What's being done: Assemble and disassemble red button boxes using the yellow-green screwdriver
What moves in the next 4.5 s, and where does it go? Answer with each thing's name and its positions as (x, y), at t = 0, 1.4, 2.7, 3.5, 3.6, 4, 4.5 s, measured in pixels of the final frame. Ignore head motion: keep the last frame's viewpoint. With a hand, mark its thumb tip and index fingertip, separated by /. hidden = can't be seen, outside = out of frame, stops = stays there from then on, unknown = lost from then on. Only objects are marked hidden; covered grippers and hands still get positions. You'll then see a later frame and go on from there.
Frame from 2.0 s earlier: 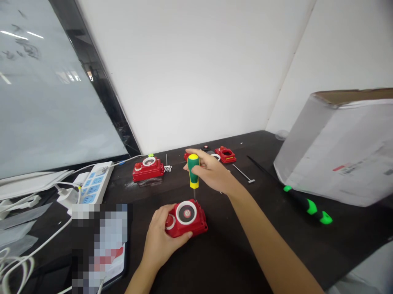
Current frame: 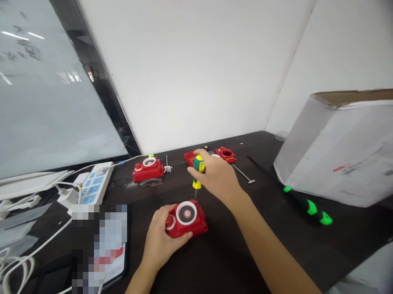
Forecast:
yellow-green screwdriver: (198, 175) (195, 174) (199, 177) (202, 174) (202, 174) (207, 170) (208, 169)
right hand: (191, 168)/(193, 157) (197, 170)/(188, 159) (187, 172)/(196, 163) (201, 170)/(194, 158) (202, 169)/(195, 159) (206, 164)/(201, 156) (208, 162)/(204, 154)

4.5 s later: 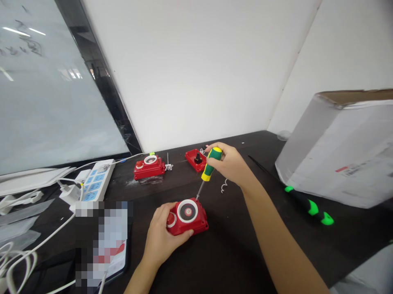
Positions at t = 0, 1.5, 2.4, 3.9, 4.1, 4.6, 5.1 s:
yellow-green screwdriver: (210, 167) (227, 156) (220, 160) (223, 157) (223, 156) (223, 165) (227, 191)
small metal screw: (197, 197) (212, 170) (207, 171) hidden hidden (209, 175) (209, 175)
right hand: (211, 160)/(206, 153) (226, 146)/(229, 146) (218, 152)/(223, 152) (219, 149)/(226, 151) (220, 148)/(226, 151) (213, 157)/(222, 160) (216, 190)/(223, 187)

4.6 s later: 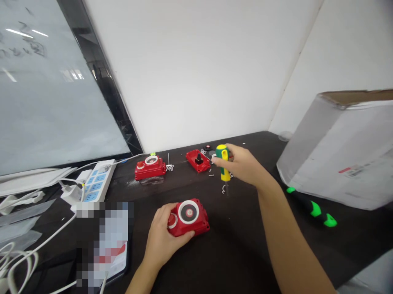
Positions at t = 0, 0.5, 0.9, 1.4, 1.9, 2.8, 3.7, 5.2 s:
yellow-green screwdriver: (224, 166) (229, 192) (237, 185) (177, 175) (168, 184) (164, 184) (159, 185) (159, 184)
left hand: (187, 230)/(180, 207) (185, 232)/(177, 202) (173, 240)/(167, 198) (182, 240)/(170, 207) (186, 244)/(171, 205) (185, 238)/(175, 205) (187, 243)/(172, 206) (187, 243)/(172, 205)
right hand: (214, 158)/(223, 161) (218, 191)/(224, 188) (227, 185)/(234, 184) (172, 171)/(179, 156) (163, 179)/(166, 167) (153, 174)/(166, 165) (153, 178)/(157, 160) (147, 167)/(156, 174)

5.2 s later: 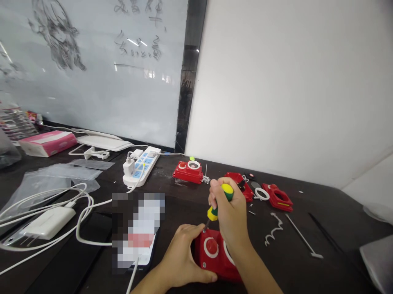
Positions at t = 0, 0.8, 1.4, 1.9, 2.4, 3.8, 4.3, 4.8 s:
yellow-green screwdriver: (219, 205) (217, 205) (214, 203) (216, 206) (214, 203) (210, 201) (213, 201) (215, 201)
right hand: (212, 180)/(216, 191) (219, 183)/(215, 185) (207, 184)/(217, 185) (215, 188)/(214, 188) (213, 186)/(219, 188) (213, 186)/(205, 179) (227, 183)/(215, 181) (222, 184)/(218, 183)

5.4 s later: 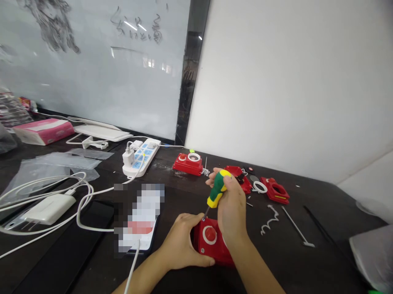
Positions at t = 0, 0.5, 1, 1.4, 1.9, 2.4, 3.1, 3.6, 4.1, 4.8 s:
right hand: (225, 175)/(217, 174) (229, 175)/(221, 171) (225, 174)/(224, 172) (225, 174)/(222, 170) (219, 175)/(224, 170) (211, 179)/(217, 175) (213, 178)/(215, 170) (218, 180)/(216, 168) (219, 183)/(220, 164) (212, 185)/(216, 170)

